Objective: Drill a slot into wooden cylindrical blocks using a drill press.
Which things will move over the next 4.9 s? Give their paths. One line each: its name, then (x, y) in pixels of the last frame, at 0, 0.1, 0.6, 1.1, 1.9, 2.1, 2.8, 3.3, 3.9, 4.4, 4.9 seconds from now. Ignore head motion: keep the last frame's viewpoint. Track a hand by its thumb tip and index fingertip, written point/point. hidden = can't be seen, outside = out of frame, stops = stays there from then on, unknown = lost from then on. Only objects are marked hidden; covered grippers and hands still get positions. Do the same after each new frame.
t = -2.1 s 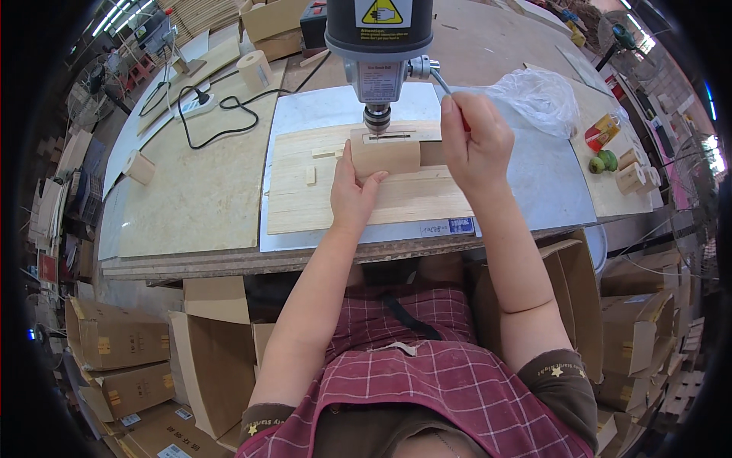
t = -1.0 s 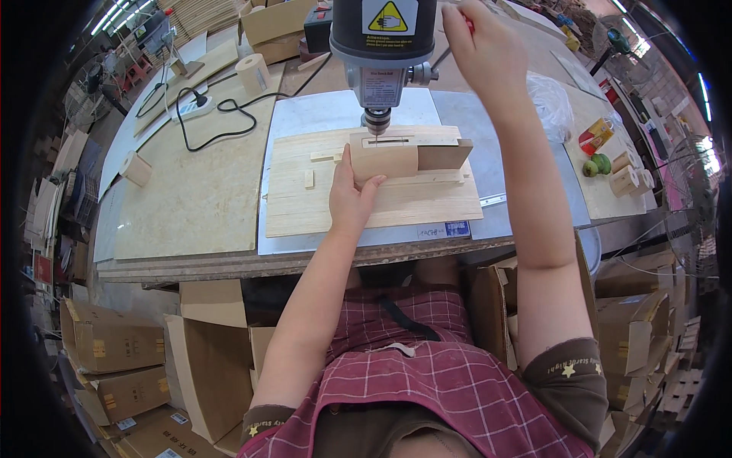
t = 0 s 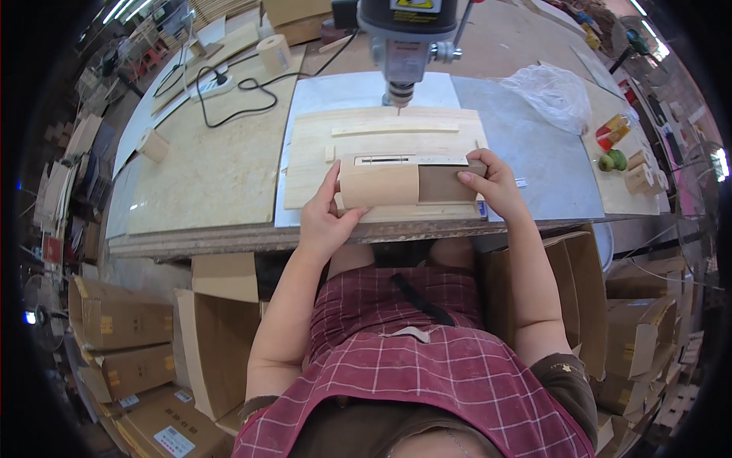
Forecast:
grooved wooden cylinder: (379, 184) (355, 200) (280, 235) (250, 247) (227, 326) (220, 333) (274, 362) (309, 338) (325, 332) (319, 328) hidden
wooden jig with slotted guide: (430, 183) (423, 197) (388, 234) (416, 228) (383, 230) (376, 224) (366, 163) (402, 136) (400, 142) (376, 178) (396, 194)
left hand: (363, 208)/(333, 160) (341, 227)/(309, 178) (238, 226)/(245, 224) (231, 235)/(264, 204) (193, 304)/(203, 276) (186, 324)/(195, 296) (272, 368)/(267, 369) (308, 343)/(300, 343) (328, 336)/(325, 338) (316, 334)/(314, 336) (229, 308)/(226, 303)
right hand: (459, 174)/(464, 165) (462, 180)/(465, 170) (453, 213)/(455, 194) (491, 210)/(491, 192) (454, 202)/(454, 185) (451, 192)/(450, 171) (426, 137)/(420, 124) (456, 118)/(453, 102) (455, 117)/(450, 99) (441, 168)/(440, 140) (463, 194)/(464, 176)

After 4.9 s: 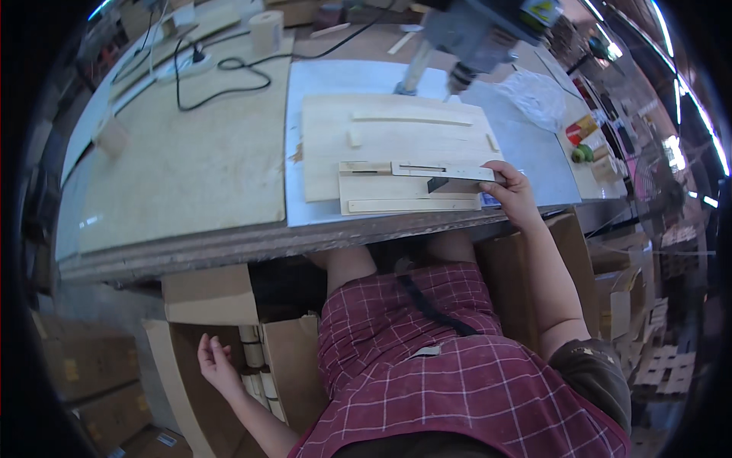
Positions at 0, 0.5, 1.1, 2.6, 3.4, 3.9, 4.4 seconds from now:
grooved wooden cylinder: hidden hidden hidden (533, 236) (441, 218) (345, 189) (380, 176)
wooden jig with slotted guide: (423, 187) (448, 179) (458, 172) stops
left hand: (213, 339)/(206, 334) (315, 293)/(306, 280) (353, 280)/(345, 267) (520, 287)/(524, 240) (453, 259)/(414, 204) (347, 224)/(282, 174) (374, 198)/(334, 148)
right hand: (481, 186)/(481, 169) (482, 172)/(480, 157) (548, 272)/(548, 273) (560, 247)/(544, 220) (482, 197)/(447, 193) (510, 166)/(526, 138) (485, 171)/(486, 154)

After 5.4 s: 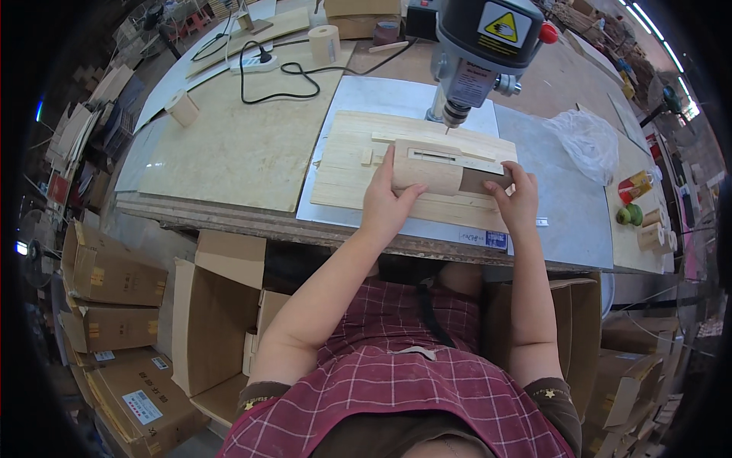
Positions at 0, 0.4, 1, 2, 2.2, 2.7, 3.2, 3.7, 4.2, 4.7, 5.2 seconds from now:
grooved wooden cylinder: (427, 168) (433, 150) (424, 152) (419, 152) (420, 152) (419, 152) (420, 152) (427, 151) (443, 156) stops
wooden jig with slotted guide: (469, 183) (471, 164) (465, 163) (464, 164) (464, 164) (464, 164) (464, 164) (464, 164) (487, 166) stops
drill press feed lever with red knob: (532, 58) (532, 58) (532, 58) (530, 88) (526, 94) (520, 112) (513, 119) (535, 73) (535, 85) (521, 109) (510, 121)
left hand: (422, 188)/(390, 148) (427, 168)/(399, 131) (420, 169)/(392, 131) (416, 168)/(388, 131) (416, 168)/(388, 131) (416, 168)/(389, 131) (416, 167)/(390, 130) (420, 168)/(394, 129) (437, 171)/(411, 135) stops
right hand: (490, 183)/(505, 167) (489, 168)/(505, 156) (488, 163)/(503, 148) (542, 83)/(551, 103) (533, 108)/(539, 127) (513, 138)/(513, 141) (493, 147)/(498, 144) (550, 27)/(551, 42) (544, 62)/(548, 74) (518, 131)/(521, 137) (495, 149)/(499, 145)

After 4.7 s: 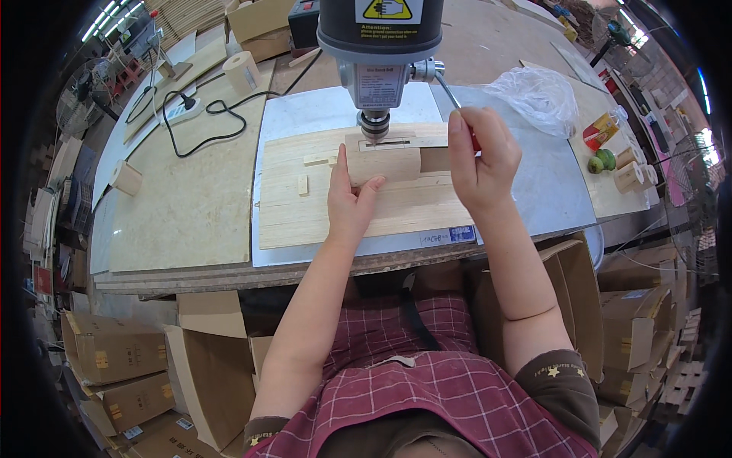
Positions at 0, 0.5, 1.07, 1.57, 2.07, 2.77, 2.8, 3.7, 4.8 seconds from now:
grooved wooden cylinder: (383, 160) (383, 161) (381, 161) (385, 159) (320, 252) (289, 316) (292, 315) (381, 170) (359, 161)
wooden jig with slotted guide: (430, 160) (430, 160) (430, 160) (430, 160) (411, 251) (369, 316) (370, 315) (426, 180) (404, 163)
drill press feed lever with red knob: (448, 93) (443, 105) (449, 59) (448, 28) stops
left hand: (381, 179)/(343, 146) (381, 179)/(343, 147) (380, 179)/(342, 146) (378, 185)/(342, 146) (309, 277)/(274, 227) (252, 298)/(250, 288) (255, 298)/(254, 287) (373, 186)/(337, 151) (363, 181)/(319, 149)
right hand: (450, 119)/(455, 125) (432, 142)/(436, 137) (459, 28)/(467, 28) (458, 85)/(457, 67) (472, 226)/(472, 204) (445, 283)/(446, 261) (443, 284)/(444, 262) (457, 172)/(465, 153) (492, 6)/outside

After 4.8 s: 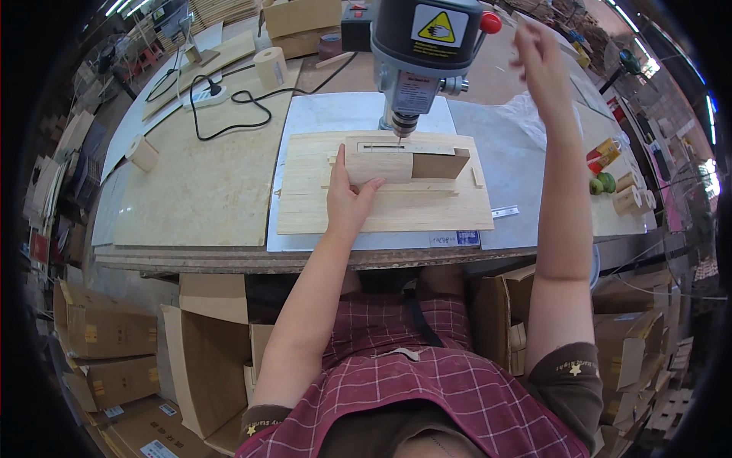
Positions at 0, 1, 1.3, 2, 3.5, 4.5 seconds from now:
grooved wooden cylinder: (379, 163) (378, 164) (377, 163) (376, 163) (400, 163) (401, 162)
drill press feed lever with red knob: (477, 50) (469, 105) (464, 113) (475, 64) (464, 117) (473, 61)
left hand: (381, 182)/(342, 148) (381, 182)/(342, 147) (380, 182)/(342, 146) (378, 182)/(342, 148) (397, 181)/(364, 146) (397, 180)/(365, 145)
right hand: (513, 35)/(514, 24) (476, 126)/(475, 135) (459, 143)/(458, 141) (486, 9)/(487, 26) (454, 145)/(456, 149) (472, 3)/(477, 17)

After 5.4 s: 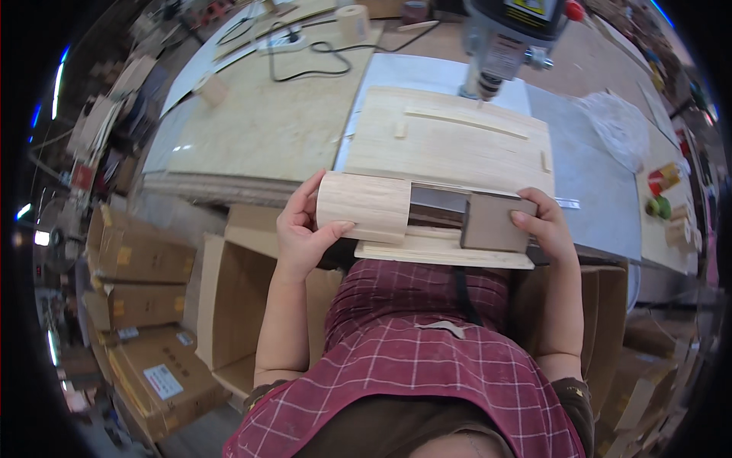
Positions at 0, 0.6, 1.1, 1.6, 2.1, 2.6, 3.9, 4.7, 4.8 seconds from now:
grooved wooden cylinder: (364, 207) (329, 221) (369, 223) (433, 198) (475, 139) (457, 126) (452, 127) stops
wooden jig with slotted guide: (457, 227) (432, 227) (450, 234) (485, 212) (514, 161) (499, 141) stops
drill press feed lever with red knob: (560, 31) (560, 31) (560, 31) (560, 31) (560, 31) (560, 31) (554, 66) (543, 92) (542, 93)
left hand: (352, 226)/(325, 169) (307, 201)/(300, 187) (343, 198)/(335, 186) (382, 167)/(393, 157) (465, 157)/(439, 119) (454, 146)/(419, 107) (449, 147)/(417, 108) stops
right hand: (512, 217)/(514, 198) (499, 222)/(503, 200) (511, 232)/(516, 212) (517, 214)/(523, 195) (536, 165)/(545, 154) (517, 143)/(526, 131) (568, 65)/(578, 87) (528, 120)/(533, 119) (527, 121)/(532, 120)

